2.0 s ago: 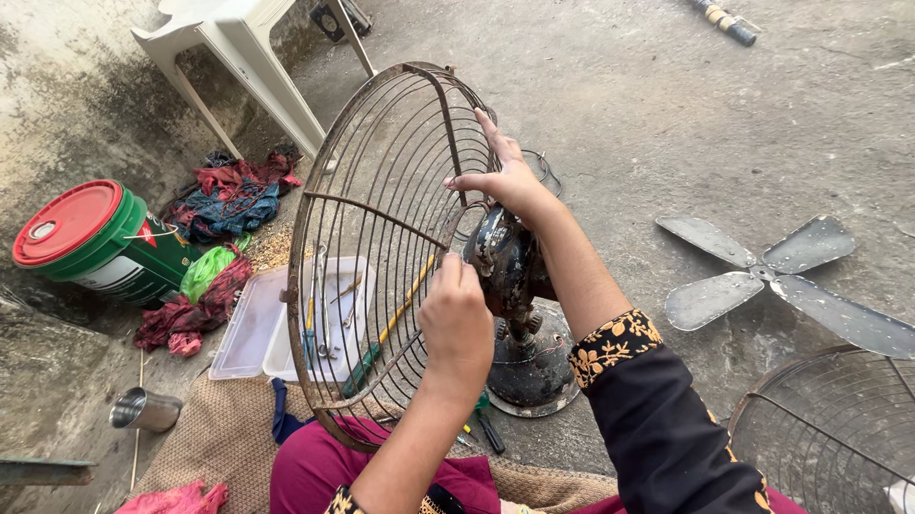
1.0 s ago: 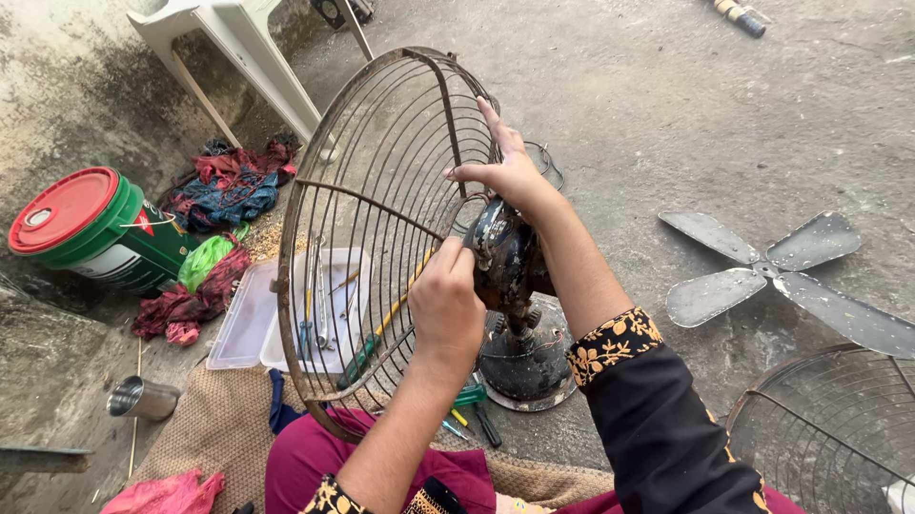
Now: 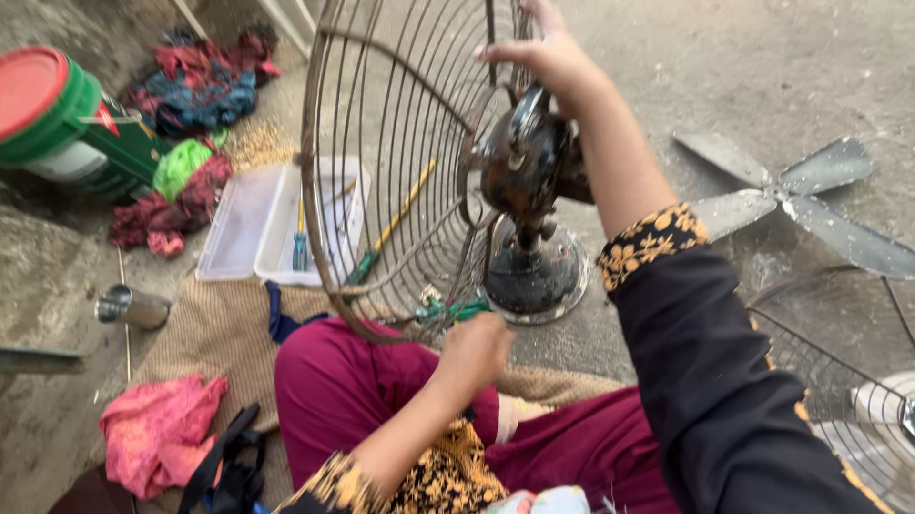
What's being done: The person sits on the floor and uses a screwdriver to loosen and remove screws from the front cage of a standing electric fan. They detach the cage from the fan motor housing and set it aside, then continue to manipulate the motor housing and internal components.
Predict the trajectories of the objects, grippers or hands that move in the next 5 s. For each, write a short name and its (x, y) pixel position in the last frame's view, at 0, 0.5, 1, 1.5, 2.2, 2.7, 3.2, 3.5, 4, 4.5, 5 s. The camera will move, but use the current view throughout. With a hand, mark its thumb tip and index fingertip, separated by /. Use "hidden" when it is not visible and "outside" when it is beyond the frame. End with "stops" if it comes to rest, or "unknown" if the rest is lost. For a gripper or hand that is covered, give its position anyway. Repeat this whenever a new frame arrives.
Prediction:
black-handled pliers: (483, 300) (472, 249) (456, 173) (466, 167) (454, 163) hidden hidden hidden hidden hidden hidden
left hand: (513, 334)/(495, 332) (518, 327)/(520, 319) (447, 188)/(440, 147) (451, 196)/(455, 156) (455, 177)/(444, 162) (449, 149)/(444, 122) (456, 167)/(446, 155) (438, 183)/(449, 179) (466, 166)/(462, 168) (457, 208)/(457, 210) (458, 177)/(465, 175)
right hand: (486, 64)/(524, 3) (491, 67)/outside (489, 63)/outside (488, 67)/outside (479, 60)/(484, 47) (471, 61)/(465, 52) (467, 63)/(499, 13) (468, 65)/(500, 1) (466, 72)/outside (471, 69)/outside (471, 72)/outside

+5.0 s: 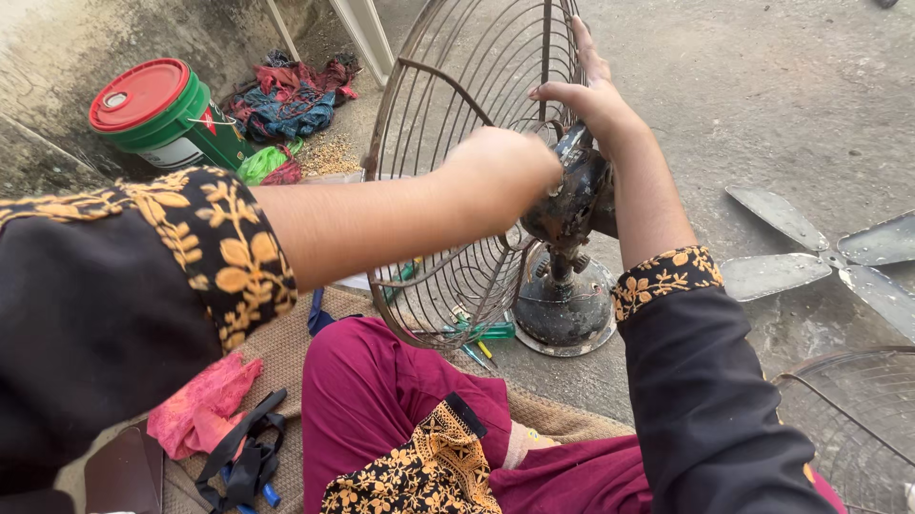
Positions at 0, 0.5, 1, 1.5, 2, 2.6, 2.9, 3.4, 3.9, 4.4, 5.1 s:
left hand: (516, 196)/(522, 195) (539, 206)/(528, 179) (518, 206)/(505, 197) (533, 201)/(525, 199) (525, 189)/(526, 173) (528, 177)/(522, 160) (521, 164)/(520, 146) (540, 167)/(531, 164) (526, 200)/(531, 180) (528, 183)/(521, 172) (511, 203)/(525, 193)
right hand: (537, 108)/(581, 17) (538, 102)/(583, 14) (540, 104)/(585, 20) (533, 200)/(539, 179) (533, 186)/(535, 183) (538, 187)/(536, 172) (575, 129)/(578, 108) (539, 187)/(537, 169) (548, 199)/(542, 168) (543, 196)/(535, 177) (547, 201)/(540, 183)

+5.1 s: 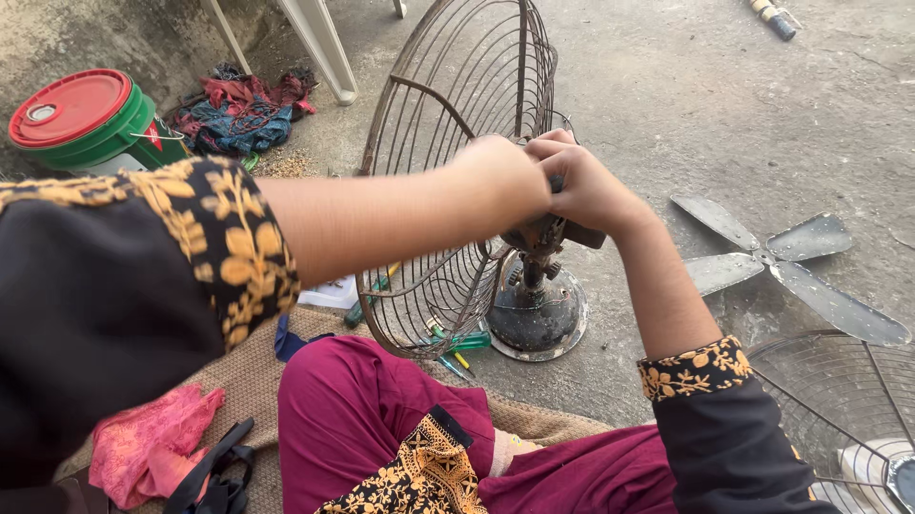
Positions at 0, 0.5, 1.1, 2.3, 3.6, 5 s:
black table fan with wire cage: (508, 214) (513, 216) (517, 217) (518, 214) (530, 213) (535, 209)
left hand: (489, 215)/(502, 206) (499, 214)/(507, 202) (482, 212)/(488, 207) (497, 203)/(494, 205) (492, 220)/(487, 223) (498, 213)/(501, 210)
right hand: (523, 213)/(516, 195) (523, 209)/(517, 190) (520, 207)/(515, 190) (537, 211)/(532, 193) (540, 186)/(517, 151) (531, 207)/(518, 189)

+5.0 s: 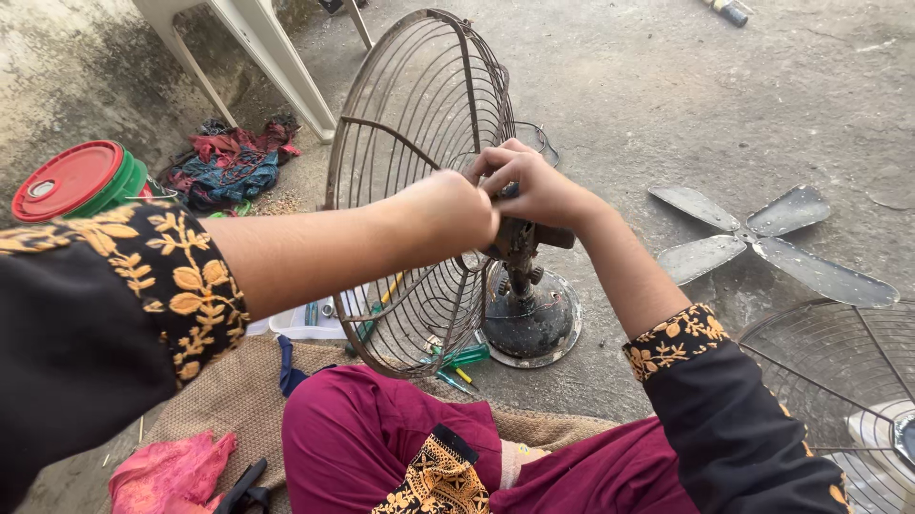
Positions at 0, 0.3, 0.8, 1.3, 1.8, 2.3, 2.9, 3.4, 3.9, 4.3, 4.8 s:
black table fan with wire cage: (489, 221) (482, 228) (476, 228) (478, 226) (479, 218) (474, 219) (468, 226) (457, 237) (447, 232) (436, 238) (441, 230)
left hand: (454, 230)/(457, 227) (470, 219)/(464, 192) (472, 216)/(453, 218) (475, 225)/(457, 217) (456, 232)/(448, 215) (447, 231)/(442, 226) (446, 228)/(447, 221) (453, 238)/(453, 213) (458, 219)/(466, 197) stops
right hand: (485, 220)/(471, 205) (481, 224)/(470, 207) (480, 216)/(471, 205) (484, 219)/(478, 204) (494, 194)/(474, 174) (496, 190)/(475, 181) (488, 189)/(473, 182) (470, 228)/(461, 207) (451, 219)/(457, 200) (450, 220)/(452, 204) (446, 215)/(448, 202)

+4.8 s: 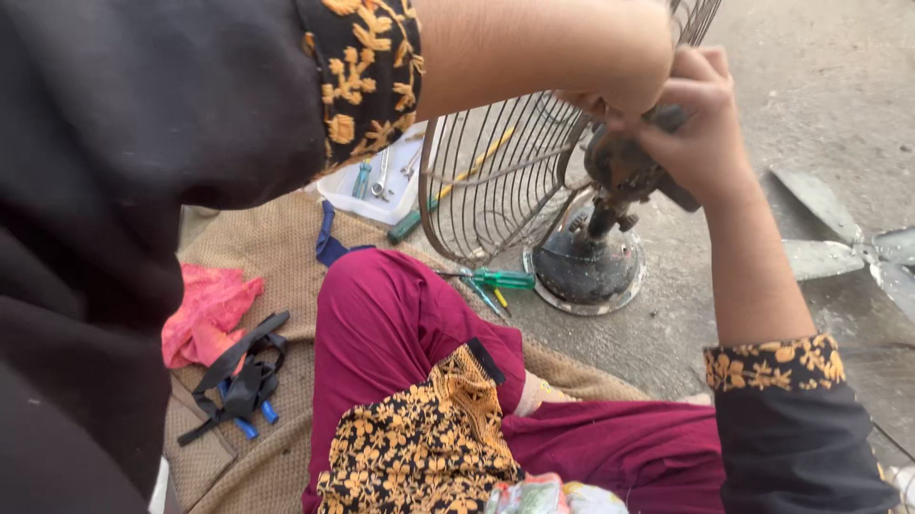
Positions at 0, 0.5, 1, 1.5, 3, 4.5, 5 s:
black table fan with wire cage: (600, 143) (620, 144) (622, 141) (629, 143) (624, 147) (603, 143) (599, 145)
left hand: (626, 137)/(644, 116) (595, 125)/(617, 116) (583, 121)/(613, 111) (626, 130)/(605, 131) (612, 143)/(613, 114) (651, 108)/(672, 71) (628, 112)/(664, 76)
right hand: (615, 127)/(626, 112) (626, 132)/(639, 108) (630, 147)/(656, 66) (643, 134)/(643, 115) (628, 140)/(651, 109) (621, 136)/(648, 113) (620, 129)/(651, 111)

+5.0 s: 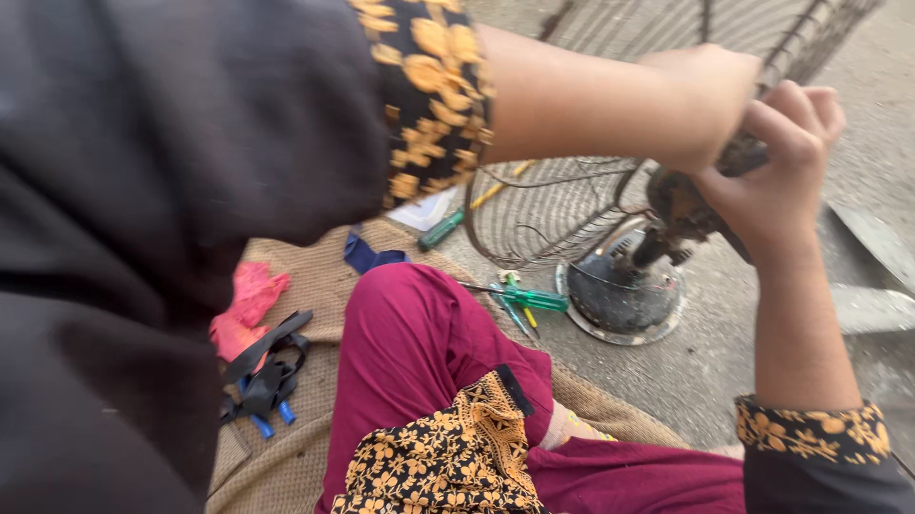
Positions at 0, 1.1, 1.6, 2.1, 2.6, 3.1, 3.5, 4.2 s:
black table fan with wire cage: (658, 171) (664, 185) (716, 170) (699, 180) stops
left hand: (694, 141)/(737, 106) (713, 174)/(749, 138) (711, 181)/(720, 140) (712, 167)/(720, 116) (695, 169)/(710, 151) (680, 153)/(670, 147) (685, 167)/(698, 146) (705, 171)/(671, 154)
right hand: (683, 157)/(719, 142) (689, 165)/(715, 154) (719, 147)/(766, 129) (707, 164)/(746, 162) (716, 163)/(746, 156) (693, 173)/(747, 155) (705, 173)/(736, 153) (709, 161)/(741, 152)

